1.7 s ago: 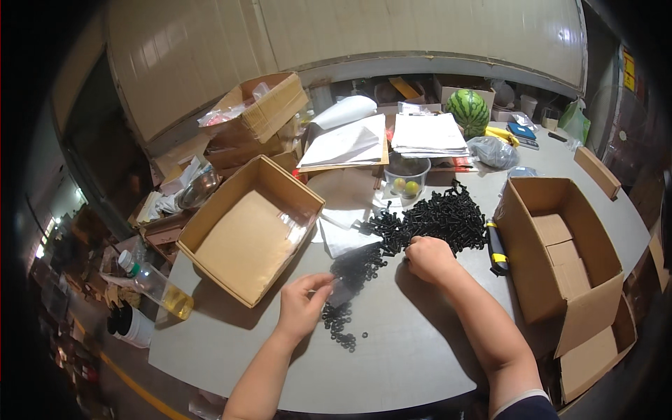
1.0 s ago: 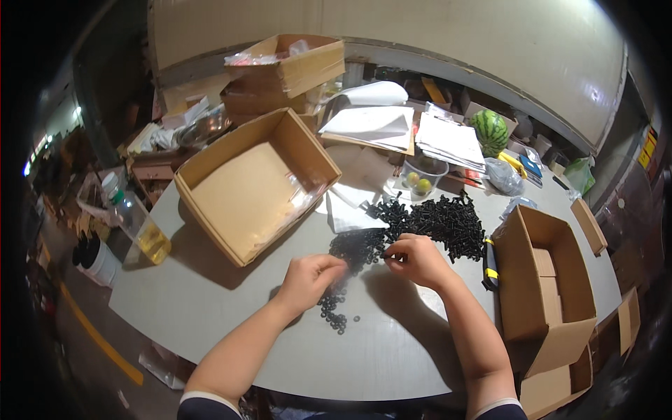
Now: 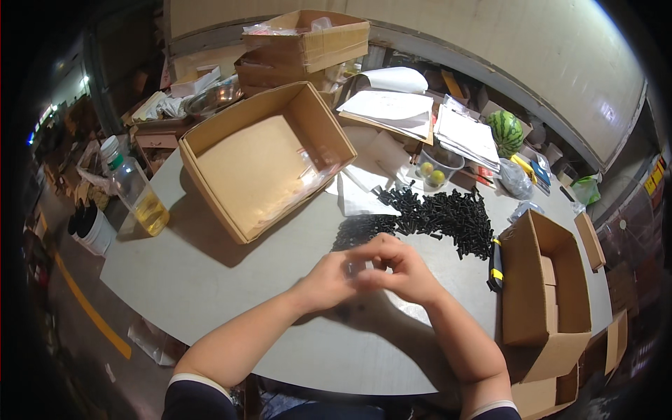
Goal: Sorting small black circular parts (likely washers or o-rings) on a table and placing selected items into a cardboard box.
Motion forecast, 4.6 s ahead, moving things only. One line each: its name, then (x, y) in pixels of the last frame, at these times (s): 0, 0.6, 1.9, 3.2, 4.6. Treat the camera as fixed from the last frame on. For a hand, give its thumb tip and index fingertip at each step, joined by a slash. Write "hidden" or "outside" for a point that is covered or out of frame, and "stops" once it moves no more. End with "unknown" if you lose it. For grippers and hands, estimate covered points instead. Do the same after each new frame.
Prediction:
small clear plastic bag: hidden hidden hidden (303, 167) (363, 265)
few black screws: hidden hidden hidden (412, 241) (374, 252)
left hand: (376, 282)/(376, 273) (369, 267)/(355, 265) (360, 264)/(356, 263) (300, 171)/(296, 164) (361, 270)/(366, 263)
right hand: (365, 264)/(357, 252) (390, 258)/(385, 249) (370, 267)/(372, 260) (423, 240)/(421, 242) (380, 259)/(373, 235)

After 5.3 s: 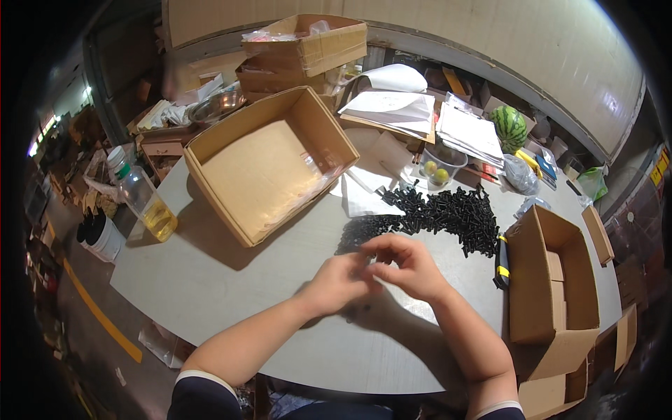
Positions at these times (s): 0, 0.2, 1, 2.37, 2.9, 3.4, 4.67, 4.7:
small clear plastic bag: (368, 271) (367, 271) (357, 260) (364, 271) (369, 267) (252, 328) hidden hidden
left hand: (378, 291)/(376, 269) (380, 286)/(377, 268) (373, 275)/(359, 237) (377, 296)/(368, 236) (364, 261)/(366, 259) (248, 294)/(248, 299) (295, 158)/(294, 155) (295, 157)/(294, 155)
right hand: (370, 269)/(365, 249) (372, 271)/(363, 254) (404, 247)/(401, 239) (366, 294)/(368, 281) (374, 265)/(378, 257) (441, 215)/(449, 203) (426, 229)/(429, 219) (429, 231)/(430, 222)

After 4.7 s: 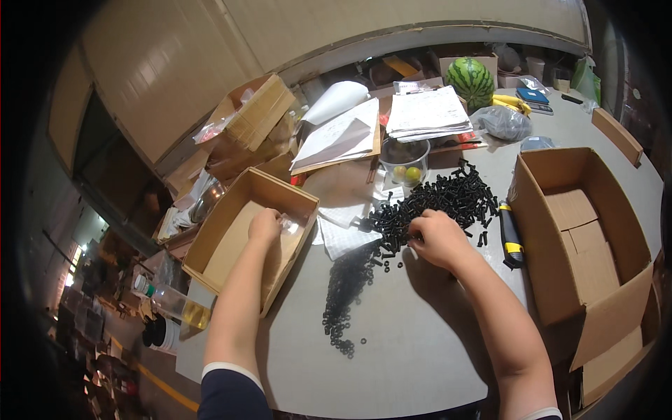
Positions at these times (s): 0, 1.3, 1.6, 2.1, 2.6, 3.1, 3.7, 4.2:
small clear plastic bag: (288, 225) (336, 305) (337, 316) (348, 314) (347, 319) (323, 305) (346, 310) (343, 318)
few black screws: hidden (420, 243) (416, 247) (358, 287) hidden hidden hidden hidden
left hand: (279, 221)/(279, 219) (331, 296)/(333, 295) (335, 303)/(335, 307) (348, 313)/(348, 314) (361, 328)/(364, 312) (328, 297)/(323, 300) (358, 320)/(342, 318) (362, 326)/(363, 311)
right hand: (415, 241)/(414, 230) (431, 245)/(429, 243) (425, 249)/(425, 248) (362, 296)/(352, 278) (347, 317)/(339, 307) (368, 305)/(366, 301) (358, 311)/(353, 301) (349, 325)/(342, 318)

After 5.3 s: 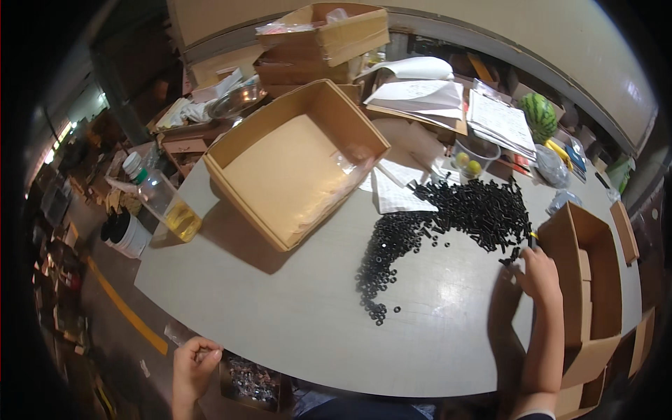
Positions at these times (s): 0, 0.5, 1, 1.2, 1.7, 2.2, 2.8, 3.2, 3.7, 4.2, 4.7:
small clear plastic bag: hidden hidden hidden (325, 186) (386, 263) (394, 289) (411, 296) (399, 282) (373, 256) (378, 263) (387, 271)
few black screws: hidden hidden hidden hidden (505, 263) (500, 258) (420, 296) (395, 277) (367, 256) hidden hidden
left hand: (219, 354)/(220, 352) (336, 216)/(333, 212) (324, 197)/(321, 185) (323, 181)/(327, 179) (380, 251)/(380, 247) (400, 283)/(400, 281) (407, 310)/(409, 297) (411, 291)/(405, 286) (397, 259)/(381, 263) (399, 267)/(384, 267) (403, 282)/(388, 275)
right hand: (519, 272)/(524, 258) (531, 277)/(531, 270) (530, 277)/(530, 270) (536, 283)/(537, 276) (515, 273)/(514, 269) (506, 274)/(504, 268) (429, 294)/(423, 286) (424, 278)/(418, 270) (403, 317)/(397, 309) (410, 333)/(403, 325) (414, 322)/(411, 311)

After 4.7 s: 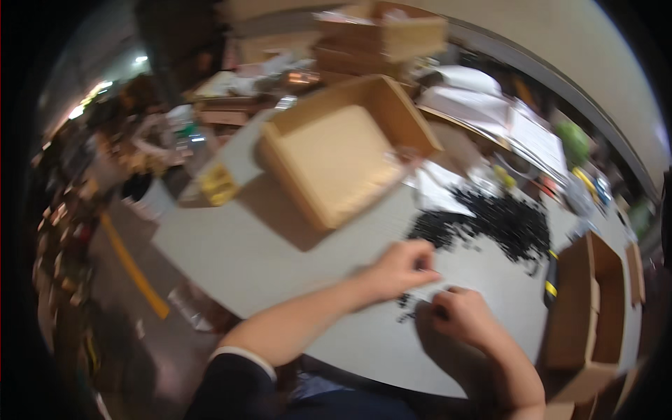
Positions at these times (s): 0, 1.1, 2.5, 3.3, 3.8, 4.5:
small clear plastic bag: (424, 265) (461, 282) hidden hidden hidden hidden
small clear plastic bag: hidden hidden hidden (407, 136) (422, 250) (430, 268)
left hand: (437, 277)/(424, 269) (461, 277)/(457, 272) (373, 193)/(374, 187) (399, 141)/(397, 139) (429, 234)/(429, 239) (435, 261)/(434, 257)
right hand: (438, 319)/(436, 309) (469, 282)/(471, 276) (497, 256)/(502, 247) (503, 256)/(502, 254) (514, 251)/(517, 249) (490, 266)/(489, 268)

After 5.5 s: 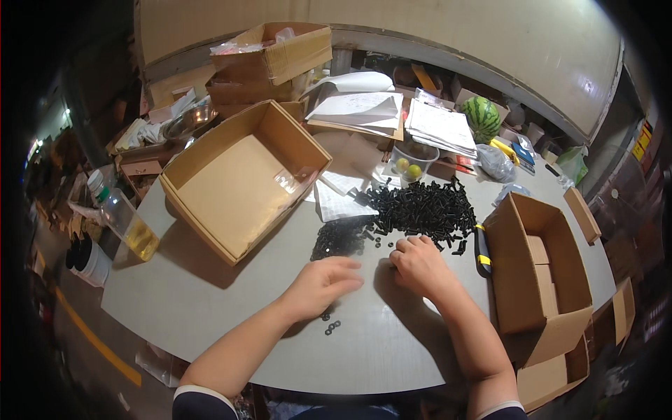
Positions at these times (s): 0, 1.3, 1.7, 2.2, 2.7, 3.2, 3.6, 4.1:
small clear plastic bag: (349, 281) (355, 296) (350, 285) (365, 294) (364, 283) (364, 280) (359, 284) (186, 361)
few black screws: hidden (376, 244) (378, 257) (371, 266) (366, 282) (294, 321) (240, 345) (188, 364)
left hand: (361, 283)/(352, 288) (376, 304)/(360, 298) (372, 295)/(353, 292) (374, 310)/(363, 300) (372, 300)/(367, 258) (359, 275)/(359, 274) (353, 276)/(350, 275) (168, 349)/(171, 352)
right hand: (400, 270)/(400, 264) (384, 261)/(377, 250) (387, 259)/(388, 255) (372, 275)/(371, 263) (378, 288)/(377, 282) (371, 282)/(372, 275) (361, 286)/(363, 279) (432, 242)/(424, 239)

